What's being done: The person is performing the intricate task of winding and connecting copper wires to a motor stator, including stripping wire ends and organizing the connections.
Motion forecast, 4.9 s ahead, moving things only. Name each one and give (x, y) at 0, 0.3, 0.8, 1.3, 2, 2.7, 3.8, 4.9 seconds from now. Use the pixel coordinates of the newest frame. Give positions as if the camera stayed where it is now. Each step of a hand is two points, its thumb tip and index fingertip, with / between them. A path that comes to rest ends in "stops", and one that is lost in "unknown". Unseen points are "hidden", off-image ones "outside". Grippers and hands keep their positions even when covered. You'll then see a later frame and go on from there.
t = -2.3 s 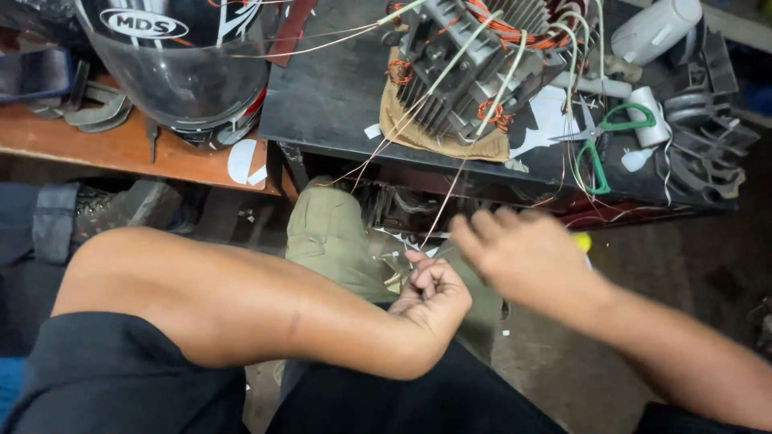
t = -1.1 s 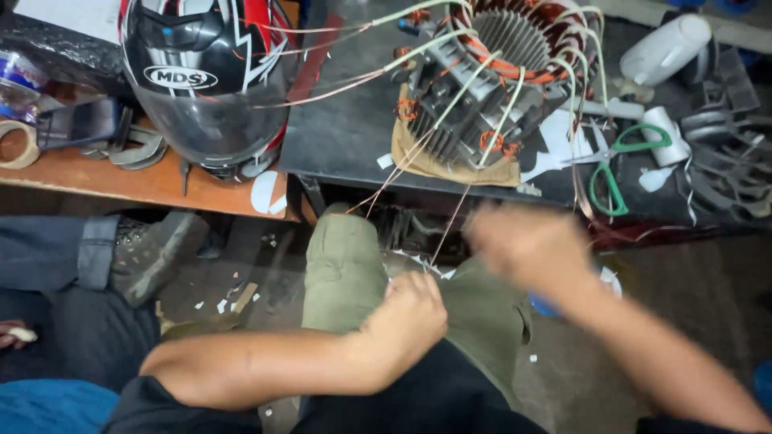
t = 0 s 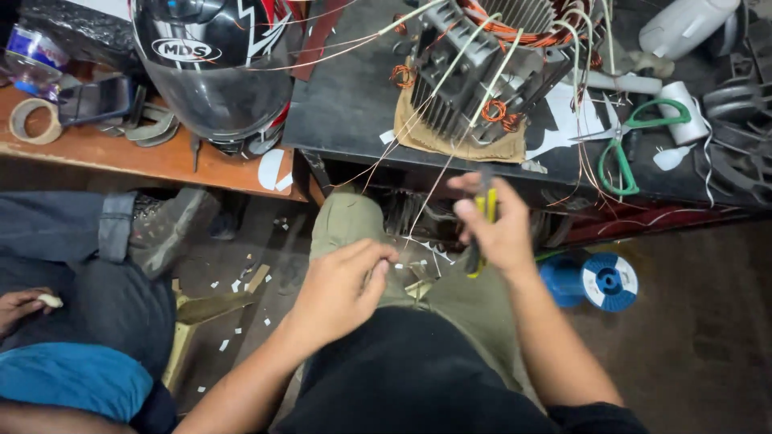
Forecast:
yellow and black utility knife: (481, 221) (477, 223) (467, 231) (469, 234) (574, 246) hidden (487, 246) (449, 294)
copper wire lead with white sleeve: (454, 157) (430, 147) (448, 133) (467, 138) (476, 154) (464, 152) (478, 133) (480, 149)
left hand: (379, 264)/(392, 260) (320, 197)/(344, 204) (356, 195)/(359, 192) (392, 123)/(423, 84) (436, 265)/(437, 261) (423, 273)/(413, 276) (475, 140)/(485, 139) (461, 216)/(466, 217)
right hand: (463, 202)/(467, 182) (457, 204)/(463, 202) (450, 218)/(455, 217) (449, 222)/(456, 224) (472, 232)/(470, 214) (480, 218)/(479, 206) (484, 207)/(477, 190) (429, 287)/(434, 281)

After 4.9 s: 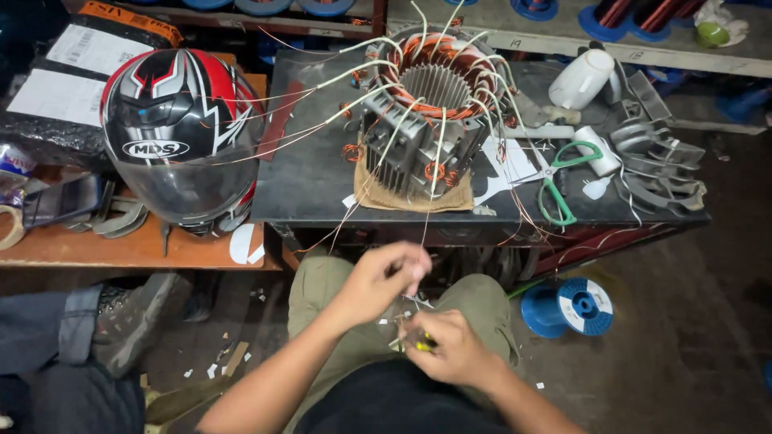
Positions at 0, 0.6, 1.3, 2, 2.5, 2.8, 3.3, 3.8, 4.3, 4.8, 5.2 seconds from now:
yellow and black utility knife: (423, 345) (531, 271) (533, 263) (473, 212) (453, 192) (489, 191) (552, 223) (537, 267) (535, 257) (508, 265) (488, 271)
copper wire lead with white sleeve: (429, 207) (424, 218) (424, 214) (430, 215) (419, 200) (416, 223) (433, 210) (426, 207) (417, 212) (413, 203) (414, 202)
left hand: (421, 269)/(427, 269) (388, 320)/(401, 319) (393, 317)/(383, 314) (409, 338)/(406, 327) (376, 301)/(387, 299) (372, 349)/(412, 318) (413, 336)/(413, 335) (398, 336)/(398, 336) (385, 334)/(399, 330) (365, 308)/(361, 304) (370, 306)/(366, 301)
right hand: (404, 341)/(408, 334) (438, 279)/(441, 267) (442, 273)/(443, 262) (438, 218)/(446, 212) (429, 175)/(432, 165) (475, 195)/(481, 183) (453, 244)/(450, 237) (450, 273)/(440, 272) (452, 234)/(437, 222) (439, 214)/(437, 218) (418, 250)/(419, 262)

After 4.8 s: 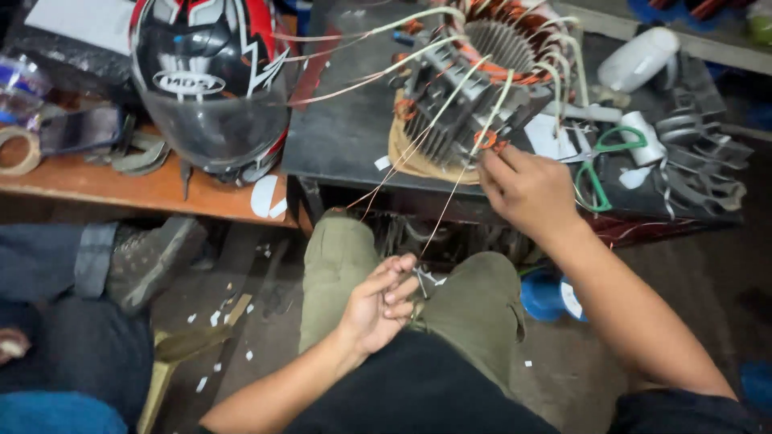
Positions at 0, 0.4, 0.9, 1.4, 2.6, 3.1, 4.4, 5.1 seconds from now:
yellow and black utility knife: (560, 246) (537, 251) hidden hidden (492, 195) (524, 181) hidden hidden
copper wire lead with white sleeve: (463, 172) (463, 171) (452, 173) (464, 173) (461, 148) (472, 177) (459, 174) (459, 174)
left hand: (401, 274)/(397, 269) (404, 272)/(401, 267) (401, 272)/(397, 269) (402, 275)/(404, 272) (341, 180)/(360, 139) (443, 282)/(457, 279) (394, 258)/(379, 256) (391, 259)/(378, 257)
right hand: (489, 187)/(487, 191) (465, 221)/(464, 234) (477, 203)/(469, 196) (480, 188)/(483, 186) (489, 147)/(474, 128) (507, 180)/(515, 139) (471, 183)/(483, 195) (435, 245)/(444, 252)

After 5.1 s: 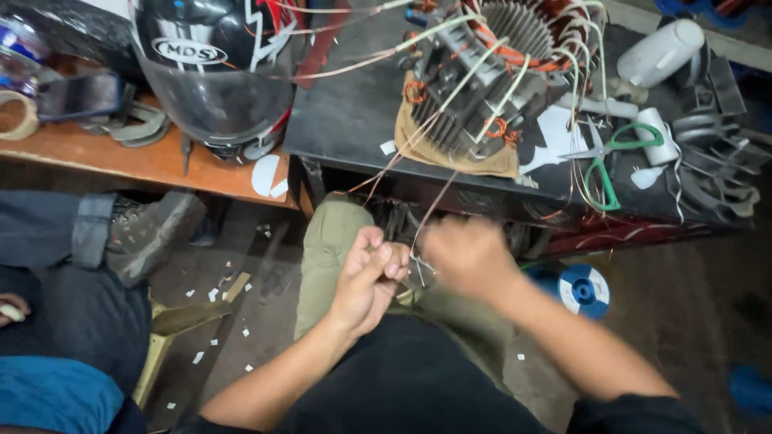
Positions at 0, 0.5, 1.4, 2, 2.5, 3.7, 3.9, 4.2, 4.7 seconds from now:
copper wire lead with white sleeve: (462, 163) (456, 138) (488, 167) (468, 176) (473, 176) (478, 166) stops
left hand: (387, 248)/(374, 245) (398, 240)/(383, 224) (453, 252)/(448, 277) (442, 268)/(435, 293) (443, 278)/(432, 303) (438, 278)/(417, 291) (430, 279)/(411, 289) (424, 279)/(409, 292) (397, 284)/(385, 294)
right hand: (433, 235)/(442, 243) (458, 168)/(458, 138) (474, 258)/(478, 246) (486, 202)/(487, 195) (471, 228)/(476, 223) (485, 195)/(494, 200) (469, 222)/(482, 222) (467, 229)/(482, 225) (499, 250)/(521, 261)

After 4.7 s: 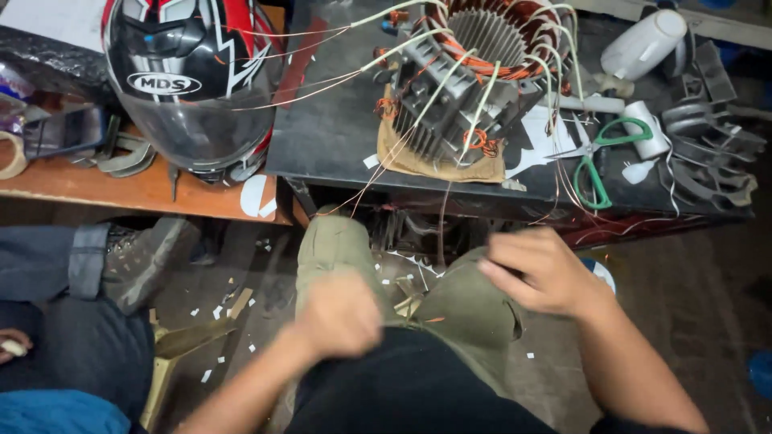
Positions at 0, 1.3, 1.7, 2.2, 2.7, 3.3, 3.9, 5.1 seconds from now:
yellow and black utility knife: hidden hidden (602, 217) (608, 213) (520, 271) (469, 305) (465, 300) (647, 212)
copper wire lead with white sleeve: (452, 178) (446, 195) (457, 193) (462, 185) (456, 183) (451, 180) outside (439, 151)
left hand: (377, 305)/(368, 315) (407, 296)/(410, 294) (403, 305)/(407, 305) (402, 304)/(402, 315) (400, 300)/(394, 305) (361, 163)/(370, 148) outside (381, 294)/(391, 275)
right hand: (478, 263)/(502, 272) (442, 256)/(454, 255) (473, 228)/(477, 225) (474, 223)/(484, 224) (443, 267)/(451, 271) (471, 287)/(472, 276) (463, 282)/(463, 272) (630, 229)/(658, 190)

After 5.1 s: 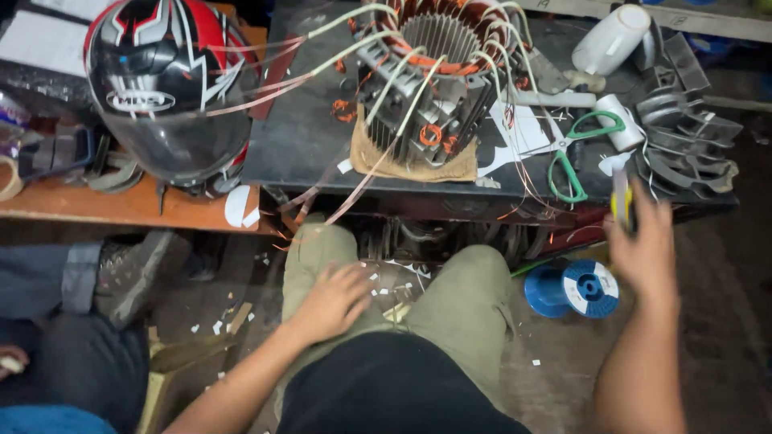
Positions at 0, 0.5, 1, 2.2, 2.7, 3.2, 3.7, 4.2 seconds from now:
yellow and black utility knife: (621, 203) (566, 115) stops
left hand: (359, 296)/(370, 277) (338, 283)/(325, 251) (297, 259)/(301, 273) (298, 204)/(311, 203) (421, 86)/(432, 63) (409, 109)/(439, 89) (439, 119)/(454, 67) (489, 112)/(481, 83)
right hand: (608, 221)/(633, 180) (566, 241)/(572, 236) (461, 338)/(443, 321) (533, 95)/(531, 88) (527, 66)/(508, 64) (512, 111)/(484, 84) (530, 87)/(506, 62) (523, 117)/(536, 94)

